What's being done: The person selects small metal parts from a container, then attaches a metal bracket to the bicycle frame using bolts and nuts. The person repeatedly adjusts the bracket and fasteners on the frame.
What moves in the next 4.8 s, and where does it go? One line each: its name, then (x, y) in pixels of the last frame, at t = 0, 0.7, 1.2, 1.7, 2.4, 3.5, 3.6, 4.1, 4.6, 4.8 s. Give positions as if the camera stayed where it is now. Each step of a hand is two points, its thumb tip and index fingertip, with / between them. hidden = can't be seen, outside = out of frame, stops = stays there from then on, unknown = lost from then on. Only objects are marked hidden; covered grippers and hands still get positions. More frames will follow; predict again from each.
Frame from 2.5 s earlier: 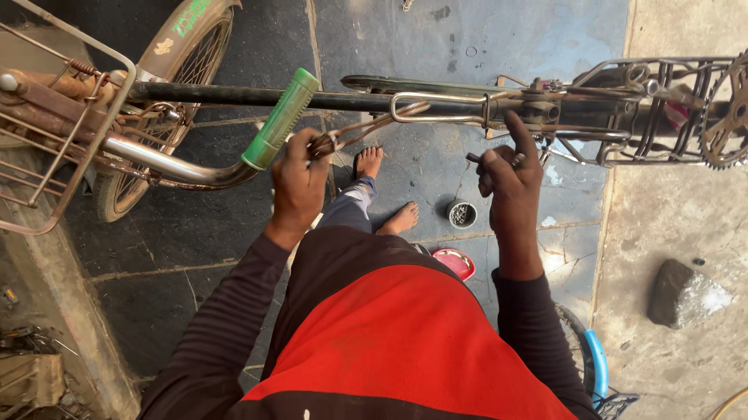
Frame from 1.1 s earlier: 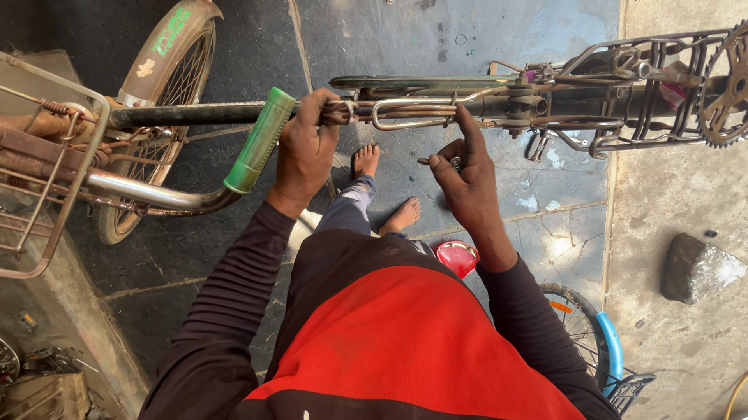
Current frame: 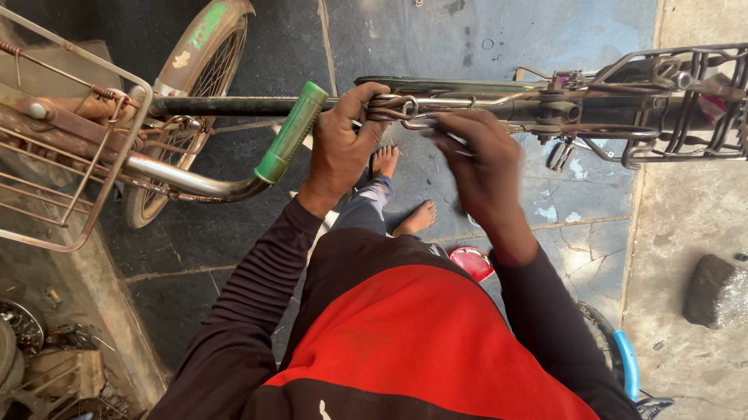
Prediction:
rusty coiled saddle spring with long wire legs: (400, 108) (393, 111) (389, 112) (387, 111) (384, 109) (391, 113) (388, 114) (384, 111) stops
dark bolt with washers and nut: (450, 140) (417, 141) hidden hidden (379, 147) (430, 152) (421, 141) (402, 134) hidden hidden
left hand: (389, 115)/(384, 87) (384, 117)/(404, 112) (376, 112)/(400, 117) (401, 118)/(402, 114) (369, 123)/(403, 114) (399, 121)/(397, 126) (399, 118)/(394, 125) (397, 119)/(394, 122) (393, 116)/(390, 124) (388, 114)/(389, 116)
right hand: (440, 139)/(442, 116) (405, 139)/(414, 117) (409, 124)/(410, 111) (426, 118)/(417, 97) (406, 110)/(415, 92) (442, 150)/(437, 147) (435, 142)/(429, 136) (411, 131)/(407, 125) (415, 142)/(403, 129) (405, 125)/(393, 129)

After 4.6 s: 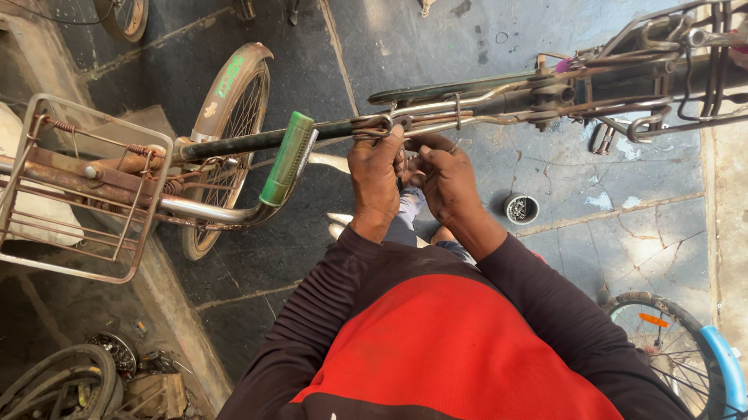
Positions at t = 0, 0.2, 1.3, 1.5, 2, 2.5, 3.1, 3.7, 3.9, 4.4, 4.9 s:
rusty coiled saddle spring with long wire legs: (386, 125) (385, 122) (341, 126) (342, 124) (366, 114) (379, 116) (380, 118) (382, 125) (382, 127) (383, 131) (390, 146)
dark bolt with washers and nut: hidden hidden (477, 233) (496, 239) (529, 229) (516, 226) hidden hidden hidden (421, 153) hidden
left hand: (398, 129)/(398, 136) (393, 128)/(395, 129) (354, 128)/(363, 121) (355, 127)/(365, 118) (374, 121)/(374, 103) (388, 121)/(384, 95) (368, 139)/(389, 95) (338, 130)/(388, 117) (340, 129)/(387, 114) (340, 136)/(388, 114) (364, 140)/(387, 117)
right hand: (426, 149)/(412, 139) (415, 135)/(404, 140) (484, 217)/(474, 208) (510, 224)/(500, 213) (542, 217)/(531, 206) (520, 202)/(507, 196) (415, 130)/(406, 111) (415, 132)/(408, 109) (412, 133)/(406, 109) (433, 156)/(426, 155) (415, 145)/(417, 145)

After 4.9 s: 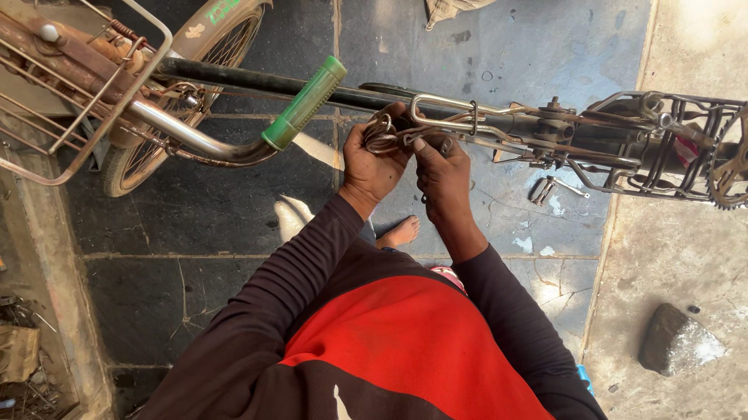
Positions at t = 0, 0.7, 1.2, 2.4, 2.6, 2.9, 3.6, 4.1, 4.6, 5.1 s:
rusty coiled saddle spring with long wire legs: (394, 135) (413, 134) (418, 130) (347, 134) (348, 108) (337, 101) (435, 164) (569, 116) (583, 134) hidden
left hand: (370, 121)/(400, 106) (386, 109)/(415, 140) (401, 123)/(420, 136) (332, 142)/(330, 130) (336, 106)/(337, 89) (324, 98)/(329, 84) (471, 164)/(461, 141) (596, 108)/(643, 103) (412, 207)/(414, 199) (340, 229)/(346, 226)
right hand: (419, 142)/(419, 142) (431, 137)/(431, 141) (448, 134)/(444, 143) (464, 203)/(456, 202) (444, 187)/(456, 174) (418, 125)/(430, 82) (451, 240)/(456, 226) (500, 269)/(505, 260) (487, 262)/(490, 252) (440, 224)/(449, 220)

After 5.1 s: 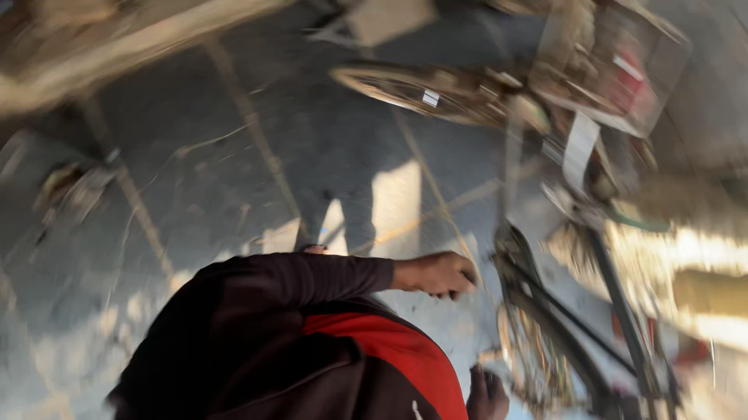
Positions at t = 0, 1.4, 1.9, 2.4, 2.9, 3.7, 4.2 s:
perforated metal bracket strip: hidden (175, 34) outside (155, 7) (187, 39) (201, 58) (202, 60)
dark bolt with washers and nut: hidden (175, 22) outside (162, 12) (192, 36) (209, 54) (210, 56)
left hand: (468, 288)/(465, 289) (164, 13)/(172, 2) outside outside (189, 28)/(202, 33) (206, 48)/(218, 53) (206, 50)/(219, 56)
right hand: (479, 361)/(480, 366) outside outside outside outside outside outside

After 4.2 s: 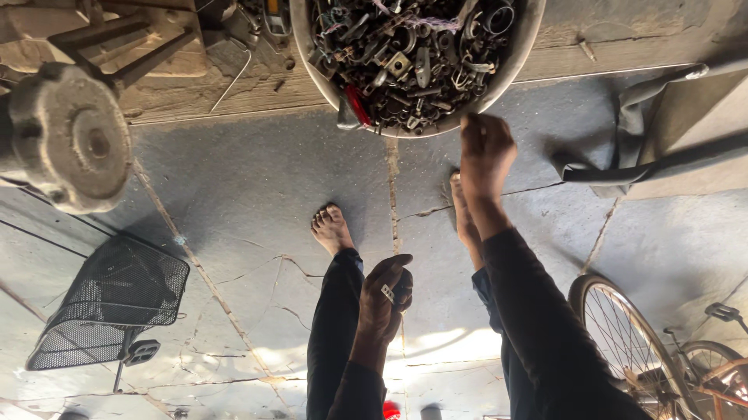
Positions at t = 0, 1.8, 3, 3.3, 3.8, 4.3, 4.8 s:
perforated metal bracket strip: (388, 294) (385, 281) hidden hidden outside outside outside
left hand: (398, 266)/(410, 259) (394, 247)/(407, 240) unknown
right hand: (466, 115)/(471, 114) outside unknown

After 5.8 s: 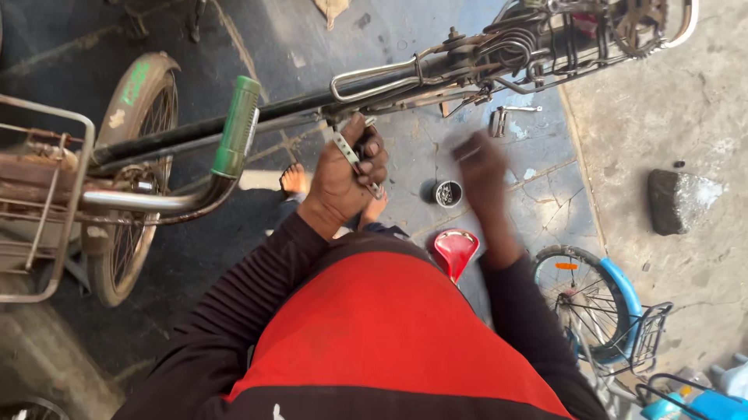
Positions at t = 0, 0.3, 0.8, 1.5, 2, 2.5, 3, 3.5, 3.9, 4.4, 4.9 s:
rusty coiled saddle spring with long wire legs: (510, 47) (540, 46) (684, 9) (325, 140) (307, 96) (320, 103) (312, 100) (337, 100) (339, 96) (340, 100) (342, 103)
perforated metal bracket strip: (346, 148) (330, 150) (306, 160) (311, 142) (314, 130) (328, 132) (324, 131) (345, 128) (343, 130) (343, 135) (344, 143)
dark bolt with washers and nut: (365, 152) (346, 148) (321, 155) hidden hidden hidden hidden hidden (356, 126) stops
small silver bolt: (369, 121) (349, 126) (327, 134) hidden hidden hidden hidden hidden hidden hidden hidden
left hand: (355, 118)/(367, 135) (332, 121)/(348, 127) (310, 130)/(321, 136) (341, 148)/(340, 129) (313, 103)/(313, 88) (329, 104)/(332, 91) (324, 103)/(326, 87) (339, 98)/(346, 82) (343, 103)/(348, 73) (342, 106)/(348, 76) (346, 114)/(358, 89)
right hand: (457, 142)/(463, 142) (522, 60)/(551, 51) (698, 7)/(693, 15) (318, 158)/(325, 134) (440, 77)/(446, 46) (420, 92)/(428, 56) (396, 97)/(403, 74) (389, 103)/(393, 73) (385, 130)/(387, 119) (361, 148)/(368, 134) (362, 153)/(365, 146)

